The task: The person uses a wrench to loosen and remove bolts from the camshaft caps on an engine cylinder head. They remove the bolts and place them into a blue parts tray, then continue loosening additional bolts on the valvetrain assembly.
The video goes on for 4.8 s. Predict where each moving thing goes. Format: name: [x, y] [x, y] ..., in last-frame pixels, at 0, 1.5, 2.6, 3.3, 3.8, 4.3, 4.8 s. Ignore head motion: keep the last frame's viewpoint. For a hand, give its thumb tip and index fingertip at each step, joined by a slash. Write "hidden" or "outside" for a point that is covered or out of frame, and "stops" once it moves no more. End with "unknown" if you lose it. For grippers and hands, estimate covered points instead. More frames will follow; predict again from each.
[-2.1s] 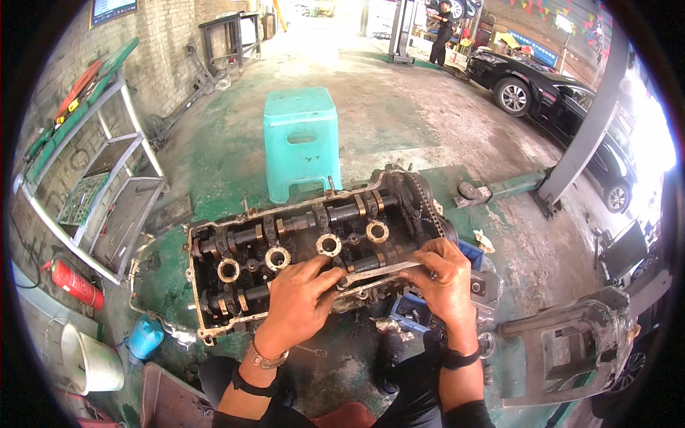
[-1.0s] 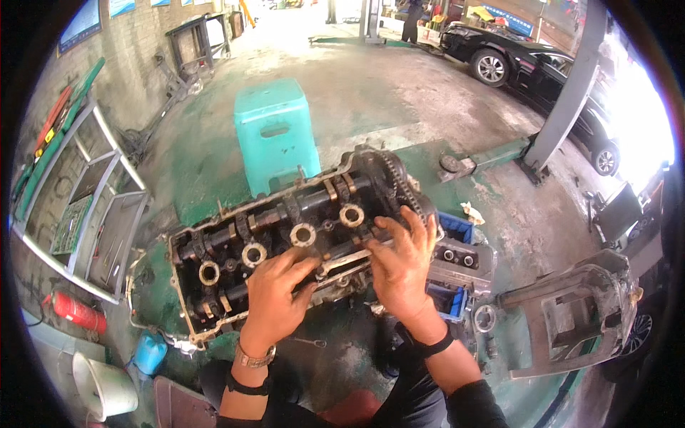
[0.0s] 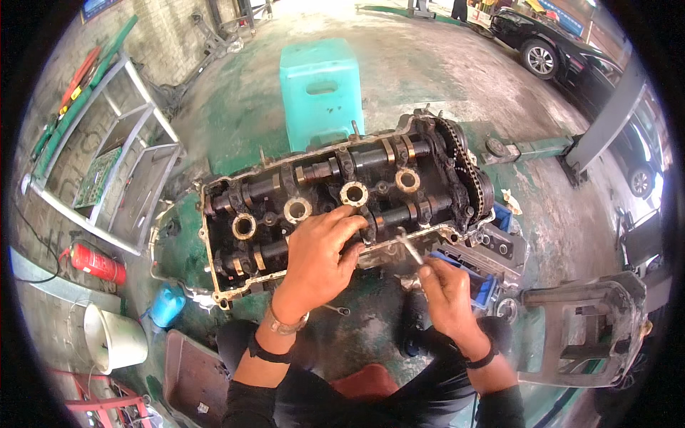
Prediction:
silver combination wrench: [414, 254] [352, 285] [381, 253] [413, 223] [411, 217] [394, 224] [400, 224]
left hand: [358, 248]/[360, 224] [351, 247]/[358, 227] [322, 237]/[326, 212] [330, 239]/[341, 213] [325, 234]/[333, 212] stops
right hand: [418, 270]/[418, 266] [346, 283]/[336, 277] [395, 267]/[397, 261] [463, 161]/[471, 159] [443, 147]/[447, 154] [411, 221]/[428, 212] [417, 223]/[433, 226]

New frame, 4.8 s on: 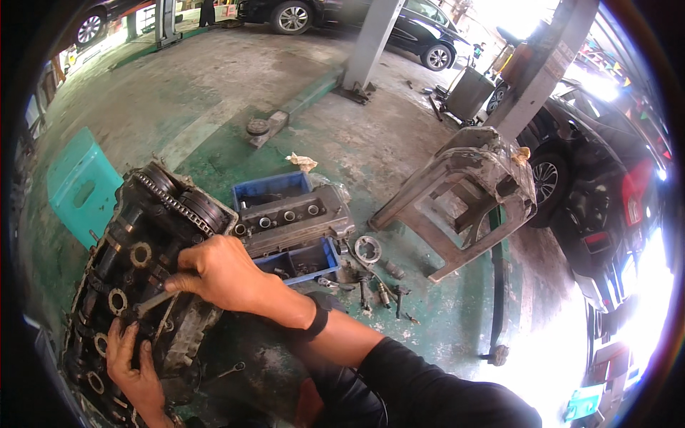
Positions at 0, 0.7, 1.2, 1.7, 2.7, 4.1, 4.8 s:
silver combination wrench: [161, 299] [202, 375] [193, 367] [184, 374] [189, 328] [156, 300] [182, 315]
left hand: [140, 343]/[130, 323] [149, 343]/[141, 327] [150, 340]/[142, 323] [149, 343]/[142, 323] [154, 343]/[141, 316] [144, 340]/[133, 315] [145, 339]/[132, 320]
right hand: [171, 287]/[190, 274] [214, 391]/[211, 374] [201, 382]/[197, 370] [182, 384]/[179, 375] [209, 335]/[208, 320] [164, 285]/[175, 275] [196, 305]/[211, 302]

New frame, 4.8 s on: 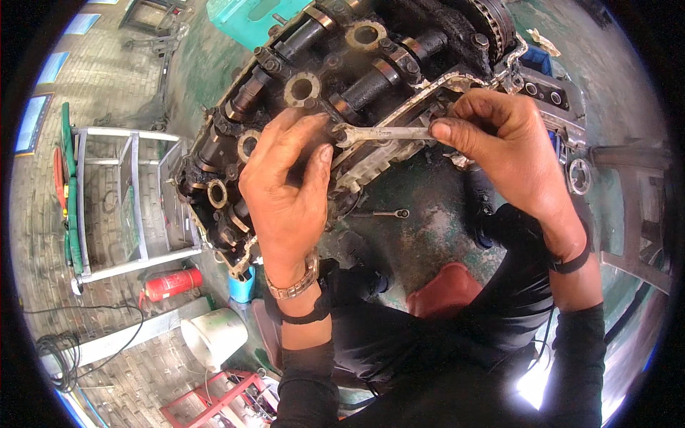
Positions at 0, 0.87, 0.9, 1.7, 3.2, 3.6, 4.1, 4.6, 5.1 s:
silver combination wrench: [402, 134] [398, 185] [396, 192] [346, 200] [396, 179] [421, 123] [443, 110] [449, 55] [397, 34]
left hand: [325, 150]/[316, 119] [326, 150]/[319, 127] [325, 149]/[318, 127] [317, 152]/[315, 119] [332, 152]/[324, 122] [337, 152]/[326, 120] [344, 150]/[335, 113] [345, 142]/[343, 112] [351, 140]/[347, 118]
right hand: [436, 127]/[453, 133] [413, 205]/[416, 202] [405, 211]/[407, 206] [337, 213]/[333, 205] [404, 209]/[403, 204] [478, 98]/[474, 103] [502, 100]/[497, 83] [466, 22]/[466, 3] outside

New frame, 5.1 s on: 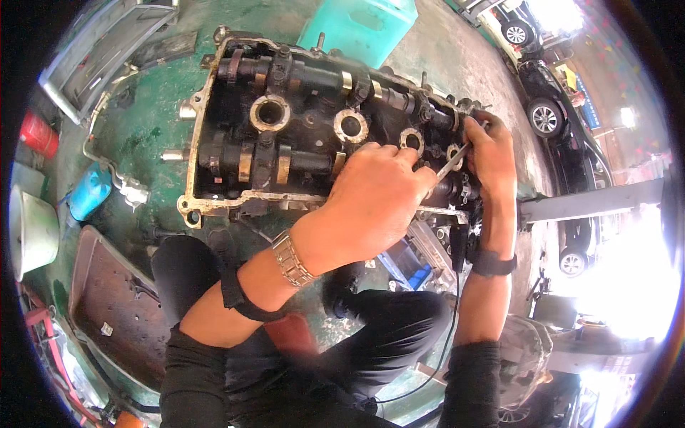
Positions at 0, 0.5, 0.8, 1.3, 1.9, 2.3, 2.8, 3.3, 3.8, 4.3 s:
silver combination wrench: [452, 164] [435, 156] [426, 166] [403, 191] [399, 237] [412, 237] [427, 222] [475, 192] [465, 159] hidden
left hand: [402, 197]/[417, 186] [383, 152]/[408, 145] [317, 109]/[339, 102] [279, 91]/[296, 83] [389, 188]/[408, 177] [389, 195]/[412, 174] [387, 190]/[408, 173] [423, 203]/[428, 195] [424, 203]/[423, 198] [277, 54]/[307, 43]
right hand: [464, 121]/[473, 112] [426, 82]/[438, 67] [380, 80]/[393, 71] [315, 200]/[313, 187] [359, 301]/[366, 296] [407, 292]/[411, 284] [447, 251]/[464, 242] [502, 184]/[503, 174] [466, 90]/[469, 87] [354, 87]/[355, 76]

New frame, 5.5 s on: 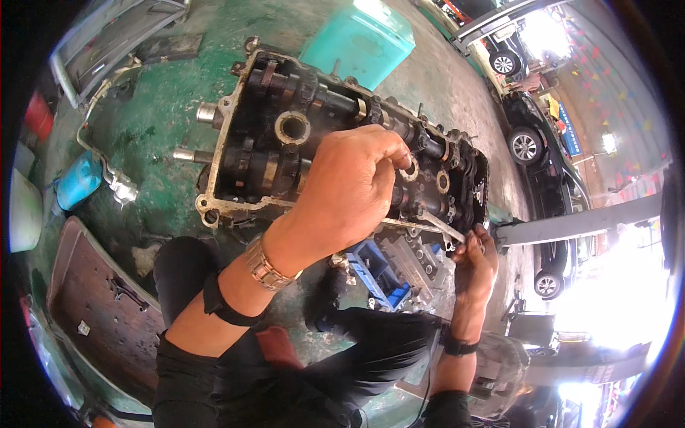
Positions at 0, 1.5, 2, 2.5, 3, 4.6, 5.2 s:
silver combination wrench: [446, 229] [378, 238] [421, 260] [459, 213] [444, 168] [424, 235] [428, 177]
left hand: [388, 156]/[401, 161] [299, 97]/[317, 95] [401, 200]/[411, 192] [416, 230]/[417, 213] [414, 235]/[416, 217] [390, 214]/[408, 198] [397, 223]/[411, 208]
right hand: [473, 236]/[476, 226] [320, 292]/[319, 270] [424, 302]/[430, 297] [484, 215]/[487, 202] [442, 113]/[444, 108] [447, 259]/[450, 249] [449, 145]/[448, 142]

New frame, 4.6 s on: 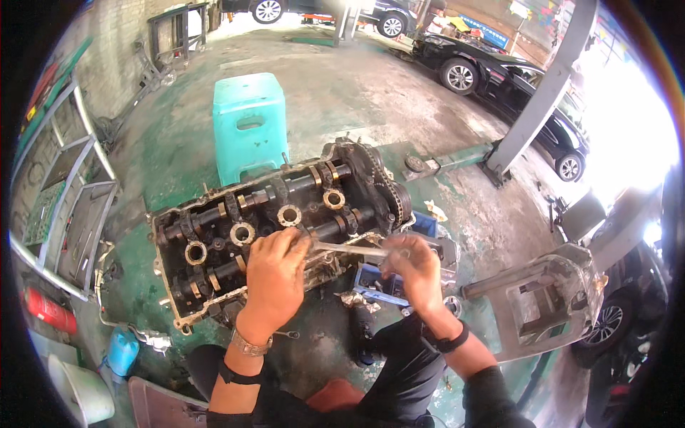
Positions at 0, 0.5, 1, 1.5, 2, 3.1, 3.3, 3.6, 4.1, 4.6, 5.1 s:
silver combination wrench: [354, 249] [329, 202] [318, 239] [306, 285] [360, 255] [314, 275] [305, 279] [339, 277] [391, 266] hidden hidden
left hand: [300, 259]/[305, 238] [310, 262]/[310, 244] [177, 230]/[177, 218] [239, 240]/[246, 229] [307, 261]/[312, 235] [189, 222]/[196, 205] [238, 233]/[245, 219] [303, 254]/[308, 237] [289, 243]/[292, 226] [256, 238]/[255, 224] [259, 242]/[258, 227]
right hand: [390, 254]/[388, 243] [322, 165]/[326, 160] [238, 233]/[234, 219] [299, 348]/[284, 336] [396, 271]/[397, 264] [260, 294]/[247, 285] [305, 336]/[288, 326] [361, 327]/[349, 324] [432, 256]/[423, 237] [322, 233]/[338, 230] [323, 240]/[336, 236]

